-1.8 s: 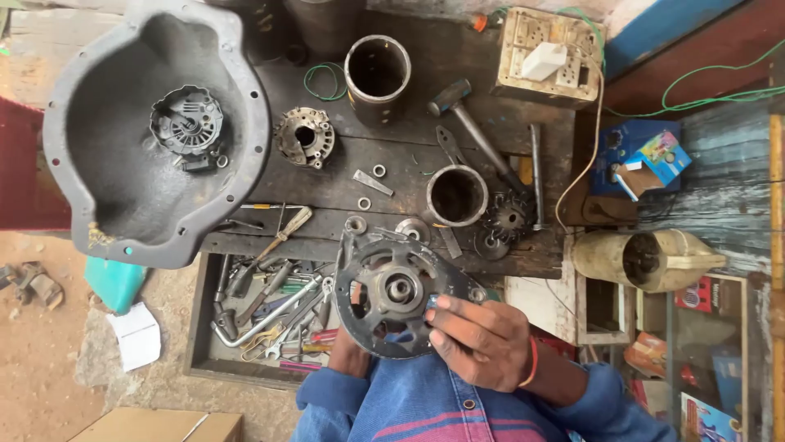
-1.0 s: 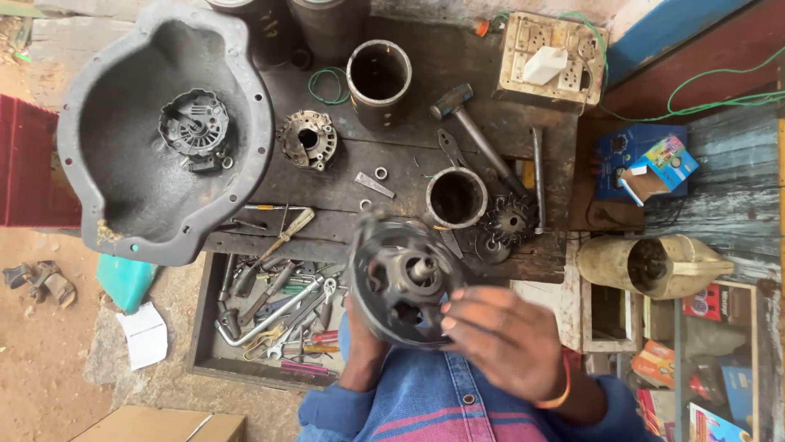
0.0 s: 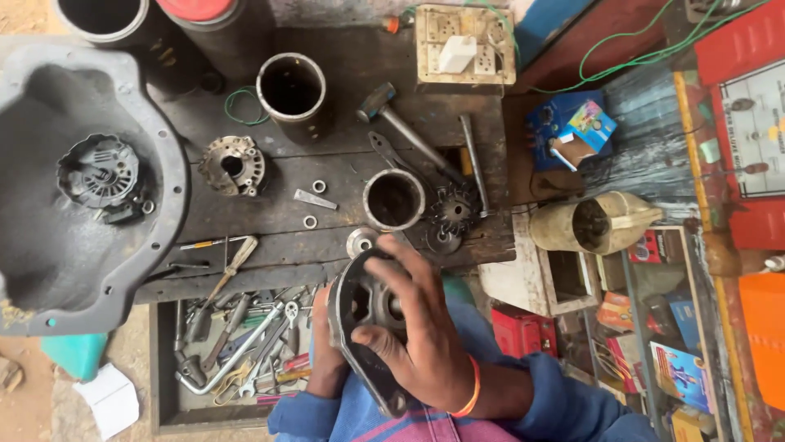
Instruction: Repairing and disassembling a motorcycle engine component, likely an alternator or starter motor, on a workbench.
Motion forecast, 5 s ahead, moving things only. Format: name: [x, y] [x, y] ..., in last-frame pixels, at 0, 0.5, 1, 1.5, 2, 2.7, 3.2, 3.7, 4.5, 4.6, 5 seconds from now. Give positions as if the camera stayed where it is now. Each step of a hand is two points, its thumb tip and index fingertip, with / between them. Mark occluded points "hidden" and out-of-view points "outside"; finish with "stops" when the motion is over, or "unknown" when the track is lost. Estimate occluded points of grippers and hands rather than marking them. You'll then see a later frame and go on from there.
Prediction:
alternator front housing with mounting ears: [372, 322] [368, 314] [358, 313] [378, 300] [392, 286] [396, 278] [364, 277] [312, 226] [279, 212] stops
alternator rotor with shaft: hidden [385, 302] [367, 312] [392, 297] [374, 300] [382, 302] [337, 309] [299, 336] [313, 322] [315, 319] [316, 273]
short flat steel chisel: [315, 199] [315, 199] [315, 199] [315, 199] [315, 199] [315, 199] [315, 199] [321, 204] [328, 211] [331, 213] [324, 225]
left hand: [351, 298]/[361, 281] [352, 296]/[355, 280] [348, 300]/[352, 280] [353, 291]/[362, 274] [369, 290]/[367, 278] [414, 327]/[365, 269] [359, 310]/[334, 289] [303, 331]/[291, 321] [312, 319]/[303, 318] [314, 314]/[304, 312] [329, 275]/[298, 269]
right hand: [353, 344]/[362, 281] [402, 347]/[394, 256] [439, 315]/[436, 269] [386, 341]/[380, 243] [404, 339]/[417, 240] [423, 304]/[390, 275] [379, 314]/[378, 262] [330, 238]/[326, 233] [339, 219]/[341, 207] [341, 220]/[344, 211] [359, 259]/[357, 249]

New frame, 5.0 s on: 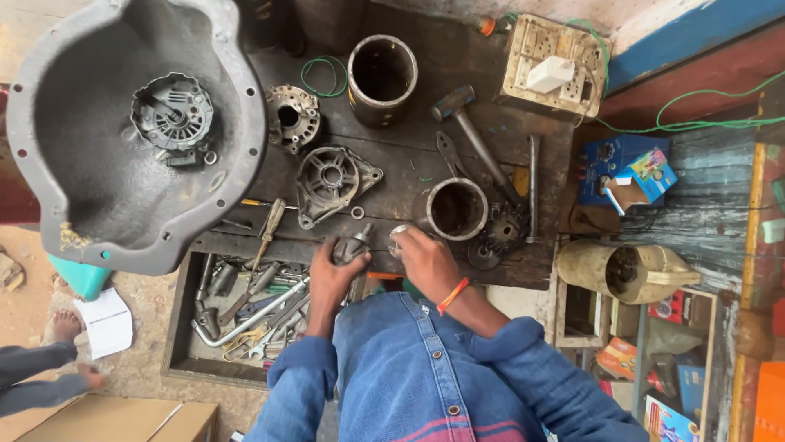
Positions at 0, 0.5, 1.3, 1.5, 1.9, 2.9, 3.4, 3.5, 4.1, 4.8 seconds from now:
alternator rotor with shaft: [350, 249] [354, 244] [373, 254] [361, 255] [366, 243] [367, 246] [366, 246] [368, 245] [349, 248] hidden
hammer with blue-marked head: [477, 140] [477, 140] [477, 140] [477, 140] [477, 140] [477, 140] [480, 145] [481, 142] [506, 156] [397, 284]
short flat steel chisel: [375, 205] [368, 226] [386, 245] [391, 250] [396, 236] [383, 225] [379, 231] [378, 232] [355, 238] hidden
left hand: [365, 255]/[330, 239] [369, 250]/[349, 225] [376, 248]/[356, 235] [367, 255]/[336, 237] [377, 264]/[347, 229] [376, 249]/[369, 229] [377, 243]/[368, 229] [374, 243]/[364, 229] [365, 242]/[355, 229] [358, 249]/[354, 231]
right hand: [402, 248]/[402, 238] [385, 249]/[371, 235] [390, 245]/[382, 231] [402, 231]/[394, 224] [391, 237]/[393, 225] [386, 256]/[388, 230] [494, 178]/[513, 168] [493, 178]/[509, 168] [515, 230]/[527, 210] [430, 317]/[421, 277]

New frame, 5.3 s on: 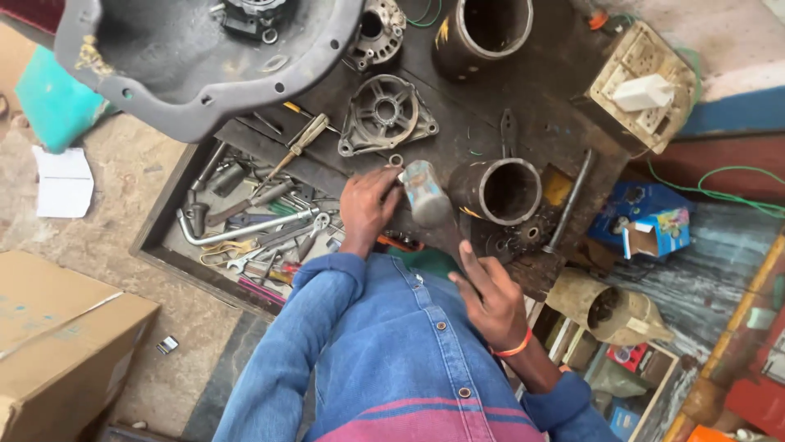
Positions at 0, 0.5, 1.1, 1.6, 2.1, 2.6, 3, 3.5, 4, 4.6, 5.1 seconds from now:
alternator rotor with shaft: hidden [390, 186] [382, 186] [385, 187] [387, 187] [394, 186] [392, 185] [390, 185] hidden hidden [373, 181]
hammer with blue-marked head: [446, 233] [510, 204] [565, 175] [577, 143] [571, 141] [643, 173] [454, 230] [568, 192] [628, 254] [627, 253] [622, 276]
short flat steel chisel: hidden [380, 167] [366, 166] [361, 169] [364, 173] [377, 176] [380, 173] [381, 168] [437, 118] [549, 88] [549, 88]
left hand: [395, 189]/[397, 166] [396, 180]/[386, 165] [387, 174]/[370, 171] [391, 175]/[378, 163] [393, 179]/[385, 163] [397, 182]/[388, 165] [400, 187]/[392, 168] [400, 182]/[389, 165] [477, 128]/[461, 117] [568, 175]/[577, 161] [577, 203]/[575, 202]
right hand: [452, 274]/[458, 236] [487, 264]/[523, 220] [536, 220]/[569, 182] [544, 180]/[575, 150] [541, 171]/[569, 141] [575, 222]/[627, 180] [450, 282]/[457, 235] [521, 251]/[558, 210] [567, 281]/[613, 264] [556, 287]/[588, 271] [552, 306]/[583, 285]

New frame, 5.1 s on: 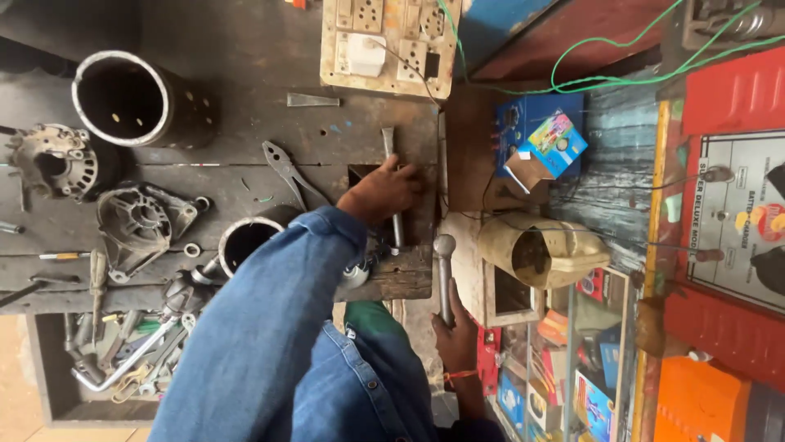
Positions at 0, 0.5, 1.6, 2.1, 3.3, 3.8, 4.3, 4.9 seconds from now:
hammer with blue-marked head: [444, 280] [448, 284] [402, 377] [375, 393] outside [205, 440] outside outside
long steel chisel: [394, 188] [461, 187] [62, 408] [97, 386] [117, 380] [85, 391] [84, 391] [101, 383]
left hand: [406, 198]/[409, 194] [463, 208]/[465, 190] [112, 370]/[84, 370] [131, 360]/[117, 353] [155, 367]/[131, 356] [131, 373]/[100, 364] [132, 374]/[98, 367] [142, 364]/[114, 355]
right hand: [434, 313]/[454, 277] [436, 327]/[454, 287] [390, 419]/[411, 378] [371, 441]/[388, 396] outside outside outside outside

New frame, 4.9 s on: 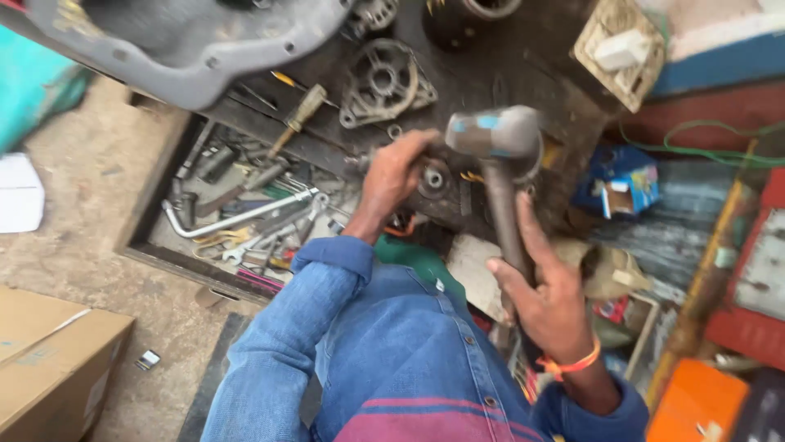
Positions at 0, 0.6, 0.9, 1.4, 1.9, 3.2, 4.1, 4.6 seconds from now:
hammer with blue-marked head: [503, 196] [543, 223] [511, 196] [515, 177] [493, 190] [516, 155] [511, 114] [513, 117]
long steel chisel: [432, 144] [415, 107] [397, 93] [388, 80] [379, 74] [404, 97] [425, 107] [431, 113]
left hand: [429, 158]/[439, 132] [417, 134]/[415, 105] [406, 121]/[403, 96] [401, 112]/[405, 102] [406, 104]/[406, 91] [421, 118]/[414, 103] [431, 125]/[416, 104] [433, 130]/[422, 106]
right hand: [506, 270]/[535, 204] [524, 284]/[569, 219] [506, 264]/[541, 188] [515, 240]/[528, 173] [514, 230]/[512, 178] [543, 189]/[526, 140] [536, 152]/[514, 101] [541, 155]/[518, 106]

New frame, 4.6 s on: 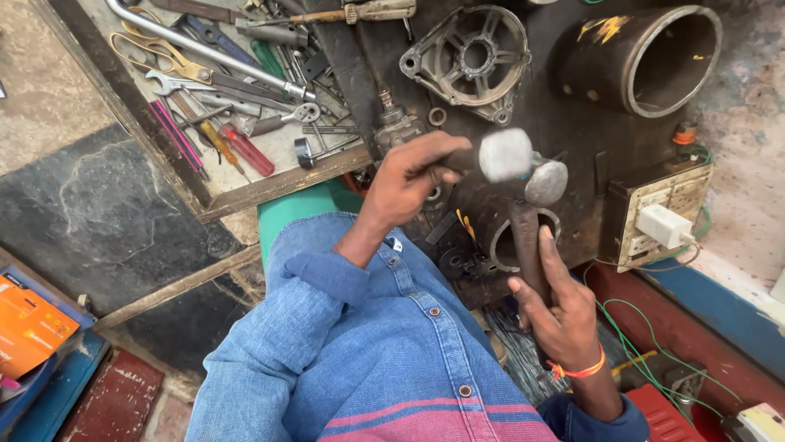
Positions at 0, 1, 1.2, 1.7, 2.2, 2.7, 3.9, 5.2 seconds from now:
hammer with blue-marked head: [526, 233] [739, 215] [696, 234] [622, 245] [574, 259] [561, 265] [613, 246] [543, 330]
long steel chisel: [466, 160] [446, 153] [453, 152] [427, 143] [432, 167] [465, 167] [431, 158] [356, 62]
left hand: [452, 175]/[465, 144] [442, 177]/[446, 142] [441, 178]/[451, 145] [426, 168]/[432, 144] [426, 182]/[437, 149] [430, 183]/[461, 158] [436, 174]/[440, 149] [394, 69]/[375, 74]
right hand: [512, 288]/[540, 229] [653, 326]/[648, 302] [643, 331]/[636, 314] [588, 320]/[655, 256] [553, 326]/[599, 265] [540, 332]/[578, 272] [581, 326]/[647, 255] [503, 361]/[547, 335]

